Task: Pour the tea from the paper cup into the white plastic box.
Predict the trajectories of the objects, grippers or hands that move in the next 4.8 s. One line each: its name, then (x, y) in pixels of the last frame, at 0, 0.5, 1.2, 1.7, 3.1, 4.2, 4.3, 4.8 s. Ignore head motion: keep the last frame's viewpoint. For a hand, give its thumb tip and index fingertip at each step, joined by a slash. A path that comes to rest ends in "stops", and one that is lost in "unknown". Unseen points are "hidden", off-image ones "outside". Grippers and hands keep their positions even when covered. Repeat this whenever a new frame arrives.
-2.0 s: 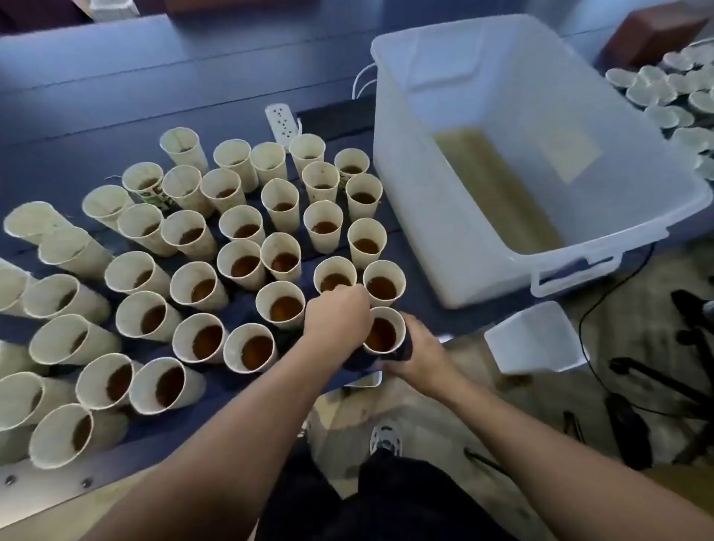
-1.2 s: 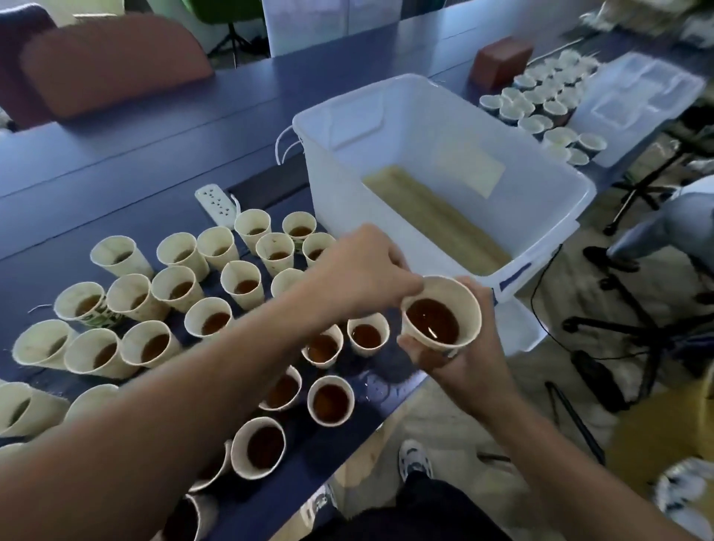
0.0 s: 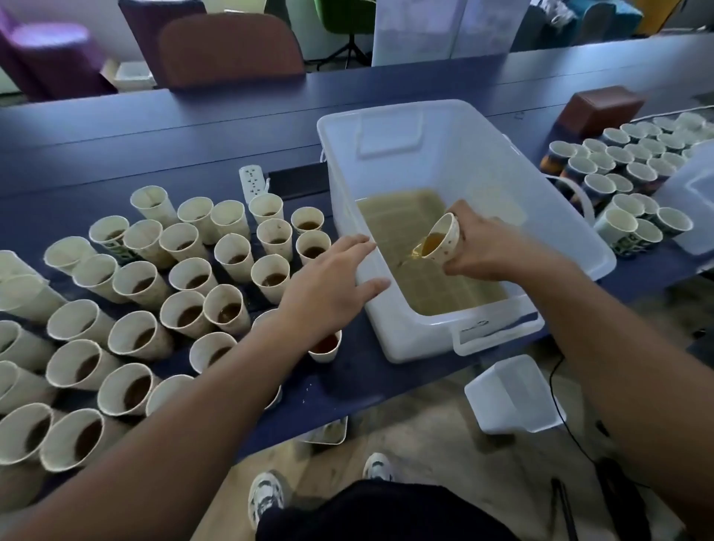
speckled paper cup: (441, 240) (431, 238) (364, 275) (347, 380) (352, 365) stops
white paper cup: (326, 346) (326, 346) (326, 346) (326, 346) (315, 308) (429, 218) (432, 232) (435, 249)
left hand: (389, 276)/(375, 241) (388, 275)/(374, 241) (300, 303)/(299, 306) (306, 317)/(303, 315) (292, 286)/(279, 299) (367, 220)/(369, 215) (372, 232)/(372, 220) (381, 241)/(366, 220)
right hand: (444, 266)/(450, 226) (447, 255)/(435, 216) (337, 311)/(366, 237) (338, 408)/(345, 361) (324, 343)/(358, 279) (414, 252)/(432, 203) (426, 267)/(435, 222) (439, 281)/(437, 241)

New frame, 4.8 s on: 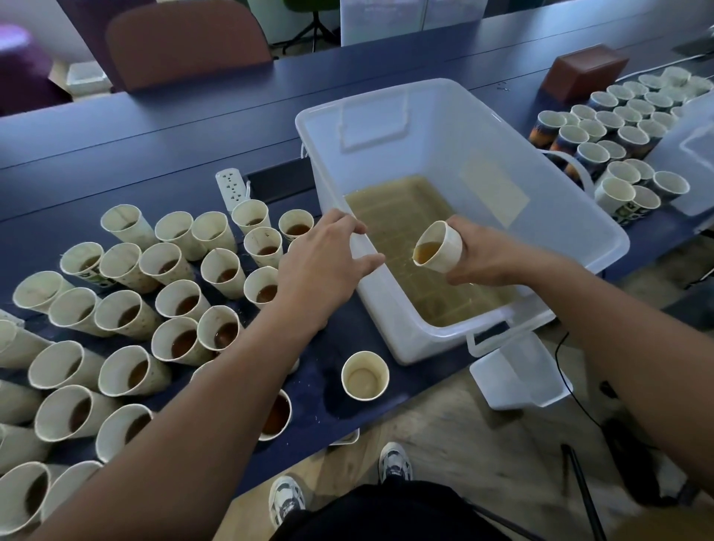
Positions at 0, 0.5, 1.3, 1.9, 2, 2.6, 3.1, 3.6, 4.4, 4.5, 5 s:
white paper cup: (438, 248) (434, 246) (430, 246) (323, 204) (295, 220) (306, 330) (320, 345) (326, 347) stops
white paper cup: (294, 312) (294, 312) (294, 312) (294, 312) (294, 312) (294, 312) (294, 312) (297, 308) (250, 264) (243, 259) (362, 199)
left hand: (383, 249)/(364, 226) (383, 251)/(364, 225) (381, 249)/(364, 226) (281, 192)/(289, 204) (261, 217)/(267, 223) (268, 299)/(272, 310) (293, 299)/(286, 312) (290, 302)/(280, 308) (262, 234)/(254, 260) (257, 229)/(249, 261) (298, 217)/(302, 238)
right hand: (446, 281)/(440, 238) (445, 280)/(433, 234) (447, 260)/(433, 224) (326, 247)/(339, 178) (300, 265)/(310, 195) (319, 305)/(316, 305) (331, 325)/(332, 326) (329, 317)/(336, 292) (271, 293)/(303, 233) (267, 288)/(299, 230) (356, 234)/(384, 184)

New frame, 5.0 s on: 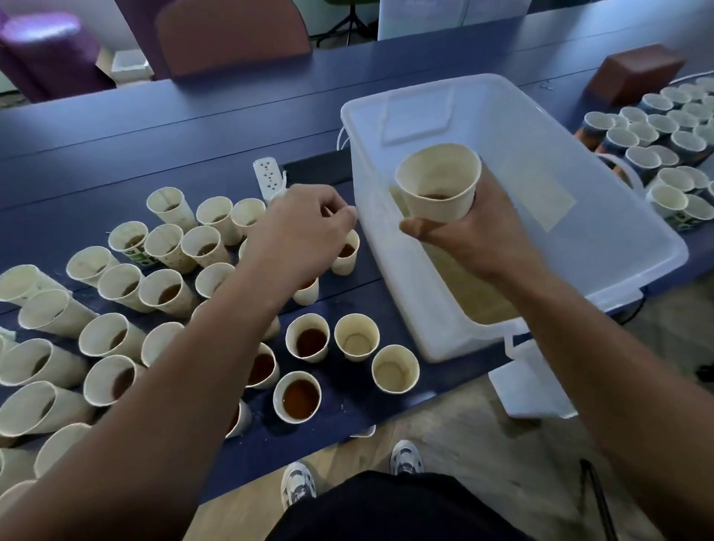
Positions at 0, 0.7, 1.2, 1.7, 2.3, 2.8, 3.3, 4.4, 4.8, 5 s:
white paper cup: (440, 185) (487, 225) (476, 228) (477, 225) (473, 243) (365, 184) (308, 284) (341, 299) stops
white paper cup: (308, 338) (308, 338) (308, 338) (308, 338) (308, 338) (308, 338) (308, 338) (310, 338) (300, 330) (295, 306)
left hand: (349, 205)/(351, 226) (433, 256)/(410, 215) (431, 257)/(408, 215) (430, 258)/(407, 215) (431, 258)/(409, 217) (339, 164)/(344, 176) (286, 274)/(293, 276) (288, 325)/(286, 325) (277, 318)/(275, 330) (269, 292)/(271, 310)
right hand: (405, 225)/(435, 177) (483, 264)/(487, 219) (486, 258)/(482, 216) (502, 233)/(482, 203) (493, 260)/(480, 225) (350, 229)/(368, 160) (323, 265)/(319, 263) (353, 278)/(364, 259) (357, 311)/(344, 282) (329, 336)/(322, 272)

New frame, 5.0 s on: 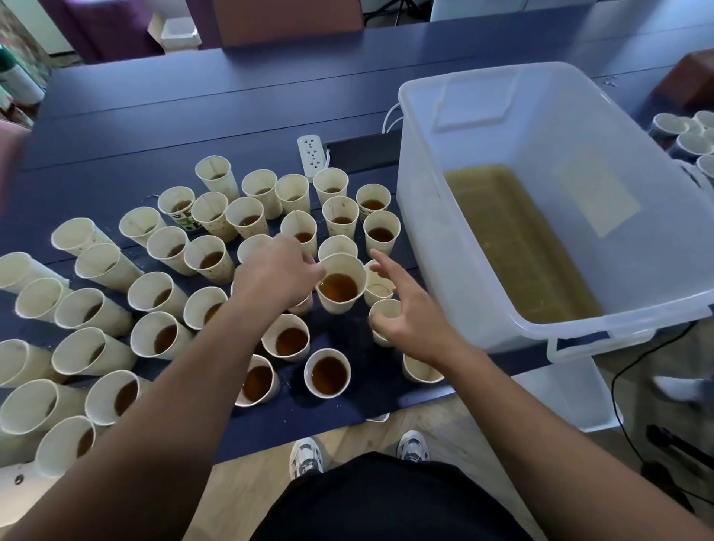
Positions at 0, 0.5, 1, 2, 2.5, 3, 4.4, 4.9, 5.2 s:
white paper cup: (339, 283) (418, 229) (542, 201) (528, 239) (529, 229) (527, 196) (333, 309) stops
left hand: (314, 267)/(314, 285) (375, 181)/(370, 226) (466, 243)/(462, 218) (492, 257)/(469, 213) (491, 256)/(469, 212) (473, 217)/(464, 203) (309, 360)/(300, 360) (307, 366)/(296, 375) (303, 372)/(303, 373)
right hand: (368, 317)/(368, 253) (374, 259)/(409, 215) (513, 239)/(540, 185) (545, 259)/(534, 222) (552, 245)/(543, 212) (504, 235)/(532, 183) (345, 291)/(350, 296) (332, 272)/(335, 259) (342, 303)/(333, 295)

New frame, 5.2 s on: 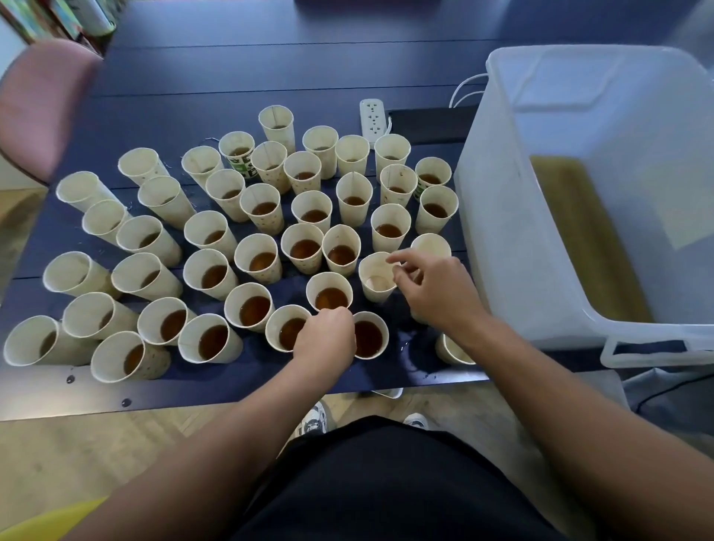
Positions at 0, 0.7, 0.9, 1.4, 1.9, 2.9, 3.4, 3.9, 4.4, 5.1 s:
green-patterned paper cup: (369, 336) (386, 287) (409, 259) (542, 168) (615, 176) (599, 182) (601, 144) (409, 222) (387, 316) (384, 319)
left hand: (342, 331)/(341, 331) (366, 264)/(349, 288) (388, 233)/(379, 264) (456, 168)/(453, 191) (561, 242)/(547, 195) (571, 254)/(552, 197) (544, 184)/(535, 174) (390, 209)/(390, 224) (367, 270)/(360, 276) (377, 229)/(376, 239)
right hand: (395, 269)/(387, 260) (413, 315)/(391, 255) (379, 304)/(406, 240) (494, 203)/(548, 157) (602, 213)/(637, 169) (641, 193)/(625, 153) (589, 186)/(625, 126) (420, 232)/(412, 199) (402, 301)/(403, 309) (401, 299)/(407, 293)

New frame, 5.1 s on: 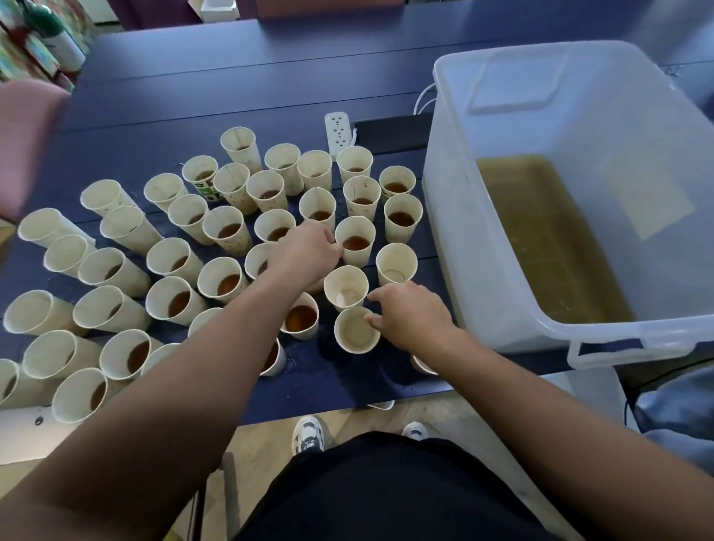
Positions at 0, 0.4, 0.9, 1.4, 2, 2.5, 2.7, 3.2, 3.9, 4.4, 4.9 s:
white paper cup: (355, 240) (357, 240) (358, 241) (377, 195) (474, 120) (557, 180) (556, 206) (542, 201) (533, 209) (541, 190) (444, 167)
left hand: (336, 244)/(337, 254) (343, 237)/(334, 248) (342, 236)/(333, 245) (345, 178)/(347, 203) (406, 85)/(402, 137) (505, 239)/(490, 200) (511, 237)/(492, 194) (508, 237)/(489, 193) (508, 238)/(488, 195) (509, 238)/(490, 196) (388, 160)/(398, 174)
right hand: (366, 313)/(373, 306) (393, 272)/(389, 265) (399, 274)/(393, 268) (376, 244)/(396, 204) (430, 165)/(475, 124) (551, 220)/(568, 175) (554, 247)/(575, 205) (575, 218)/(570, 184) (566, 219)/(562, 187) (538, 226)/(553, 189) (424, 220)/(449, 149)

